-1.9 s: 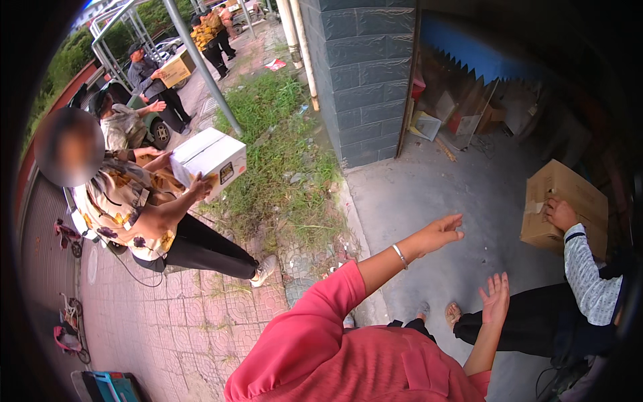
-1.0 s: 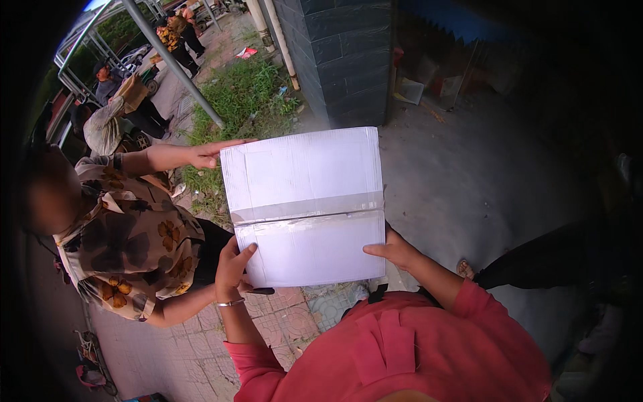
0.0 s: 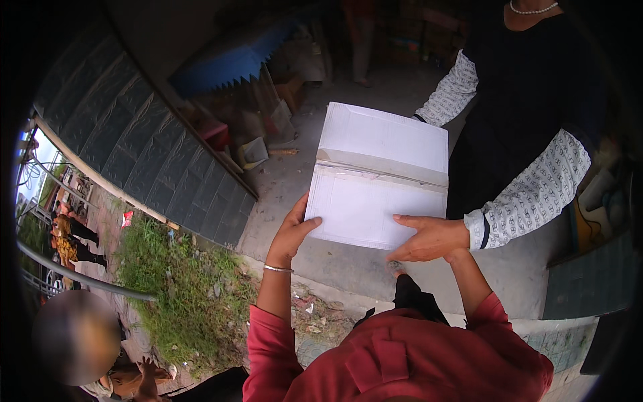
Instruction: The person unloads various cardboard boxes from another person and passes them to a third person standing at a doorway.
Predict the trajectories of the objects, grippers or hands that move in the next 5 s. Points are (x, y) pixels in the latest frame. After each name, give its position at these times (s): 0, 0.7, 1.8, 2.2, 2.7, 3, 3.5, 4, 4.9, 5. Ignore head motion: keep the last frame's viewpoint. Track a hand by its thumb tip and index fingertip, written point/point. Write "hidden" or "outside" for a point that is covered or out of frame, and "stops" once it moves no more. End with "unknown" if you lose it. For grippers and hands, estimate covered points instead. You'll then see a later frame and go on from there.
white taped box: (380, 176) (408, 64) hidden hidden hidden hidden hidden hidden hidden hidden
brown detergent box with black lettering: (70, 329) (70, 329) (177, 344) (195, 337) (281, 218) (355, 174) (411, 65) hidden hidden hidden
small brown box with green print: hidden hidden (74, 324) (74, 324) (74, 324) (74, 324) (74, 324) (74, 324) (74, 324) (194, 334)
left hand: (320, 221)/(316, 191) (301, 292)/(296, 280) (142, 337)/(131, 330) (168, 306)/(169, 317) (244, 198)/(242, 198) (313, 157)/(307, 157) (303, 178)/(293, 168) (260, 350)/(260, 347) (167, 373)/(174, 383) (189, 367)/(199, 377)
right hand: (419, 221)/(406, 227) (368, 250)/(364, 244) (241, 363)/(251, 352) (247, 371)/(249, 363) (326, 243)/(306, 269) (331, 226)/(301, 255) (390, 207)/(379, 205) (317, 271)/(315, 274) (205, 325)/(213, 307) (205, 334)/(208, 318)

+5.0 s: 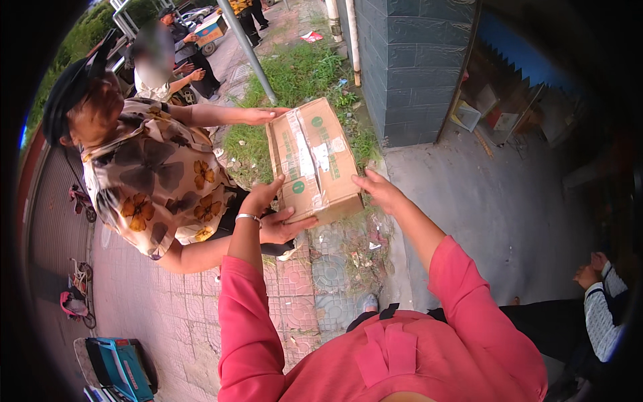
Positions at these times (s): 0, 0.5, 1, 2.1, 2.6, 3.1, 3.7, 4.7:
small brown box with green print: (313, 163) (502, 198) (584, 241) hidden hidden hidden hidden hidden
brown box with red logo and blue side: (209, 30) (209, 30) (209, 30) (209, 30) (209, 30) (209, 30) (365, 173) (599, 229)
left hand: (283, 179)/(271, 193) (460, 199)/(464, 180) (556, 220)/(553, 206) (344, 243)/(344, 238) (358, 223)/(358, 219) (340, 224)/(340, 219) (301, 189)/(291, 196) (561, 193)/(558, 169)
right hand: (353, 181)/(360, 172) (491, 249)/(491, 237) (554, 286)/(545, 275) (431, 244)/(421, 244) (455, 248)/(445, 247) (439, 229)/(429, 230) (435, 209)/(434, 190) (545, 310)/(540, 300)

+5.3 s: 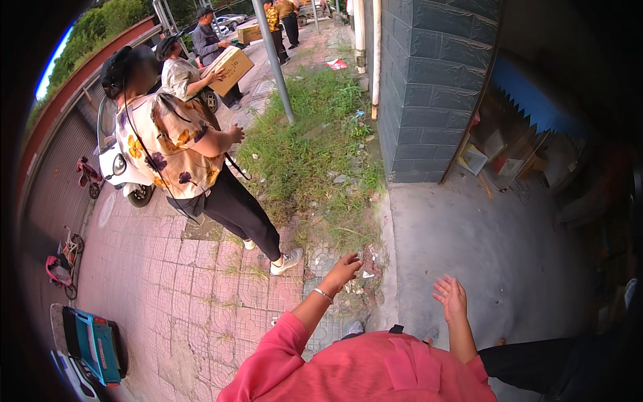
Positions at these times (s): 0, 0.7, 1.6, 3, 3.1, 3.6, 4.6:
left hand: (361, 261)/(357, 254) (347, 263)/(345, 257) (324, 196)/(323, 181) (565, 238)/(576, 214) (545, 247)/(556, 222) (328, 256)/(318, 246) (341, 237)/(336, 225)
right hand: (456, 277)/(445, 275) (427, 291)/(418, 290) (423, 272)/(414, 272) (515, 316)/(513, 308) (502, 313)/(499, 305) (438, 273)/(433, 269) (420, 281)/(416, 278)

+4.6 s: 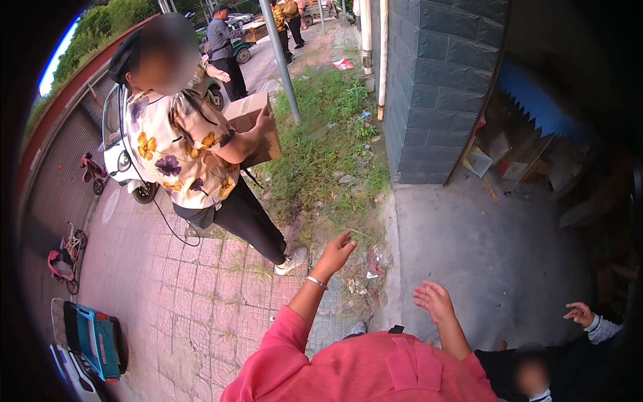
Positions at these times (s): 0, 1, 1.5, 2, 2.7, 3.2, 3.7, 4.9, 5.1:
brown box with plain taped top: (251, 129) (471, 242) (597, 266) hidden hidden hidden hidden hidden hidden
brown drink box with blue label: hidden hidden (256, 40) (256, 40) (256, 40) (256, 40) (256, 40) (579, 305) (598, 287)
left hand: (354, 243)/(348, 231) (454, 186)/(436, 169) (580, 241)/(584, 207) (342, 273)/(331, 261) unknown
right hand: (427, 286)/(423, 283) (427, 284)/(425, 271) (514, 320)/(514, 310) (429, 301)/(425, 297) (412, 296)/(410, 292) (411, 294)/(410, 290) (413, 283)/(410, 281) (509, 318)/(513, 307) (527, 307)/(528, 299)

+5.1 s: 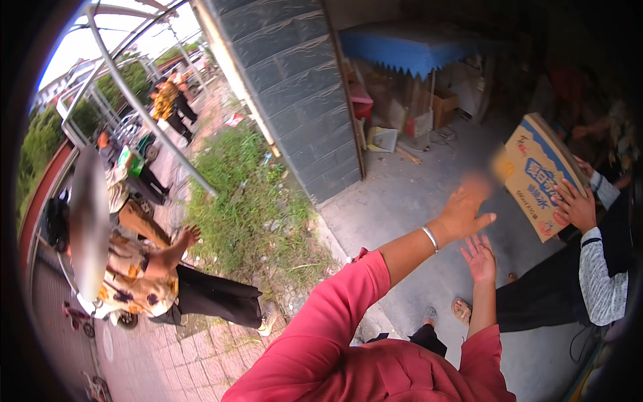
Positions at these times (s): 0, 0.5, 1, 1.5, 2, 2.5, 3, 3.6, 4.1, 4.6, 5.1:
green and white box: (131, 161) (131, 161) (131, 161) (131, 161) (236, 215) (354, 189) (523, 170) hidden hidden hidden hidden
left hand: (487, 219)/(482, 185) (275, 325)/(265, 322) (261, 310)/(252, 306) (254, 285)/(245, 277) (214, 260)/(196, 244) (312, 254)/(314, 209) (512, 211)/(527, 184) (285, 329)/(272, 319) (279, 315)/(266, 306) (274, 307)/(262, 299) (262, 300)/(252, 290)
right hand: (478, 246)/(479, 235) (379, 290)/(376, 286) (336, 294)/(333, 291) (362, 285)/(359, 283) (311, 299)/(310, 294) (328, 264)/(324, 249) (488, 243)/(486, 231) (352, 304)/(349, 299) (331, 300)/(329, 297) (350, 293)/(347, 289) (351, 289)/(350, 287)

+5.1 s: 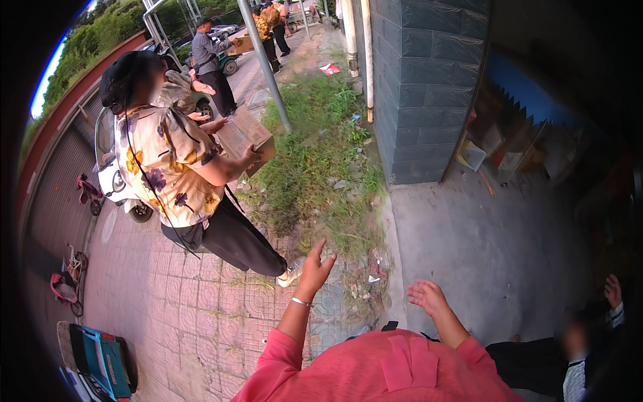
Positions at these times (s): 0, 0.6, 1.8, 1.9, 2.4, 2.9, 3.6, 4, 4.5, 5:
small brown box with red print: (244, 141) (338, 188) hidden hidden hidden hidden hidden hidden hidden hidden
large brown box with handling warning: (241, 44) (241, 44) (241, 44) (241, 44) (241, 44) (241, 44) (404, 203) (546, 217) (591, 272) (625, 245)
left hand: (334, 257)/(325, 242) (356, 225)/(335, 198) (446, 264)/(442, 237) (394, 266)/(384, 243) (322, 272)/(310, 261) (332, 248)/(319, 230) (387, 236)/(382, 199) (520, 257)/(528, 214) (589, 289)/(592, 277) (480, 271)/(483, 247)
right hand: (419, 283)/(415, 281) (384, 225)/(359, 228) (470, 282)/(455, 282) (436, 277)/(423, 280) (407, 268)/(398, 273) (425, 269)/(414, 274) (378, 278)/(363, 280) (482, 264)/(471, 249) (540, 315)/(543, 297) (498, 290)/(484, 286)

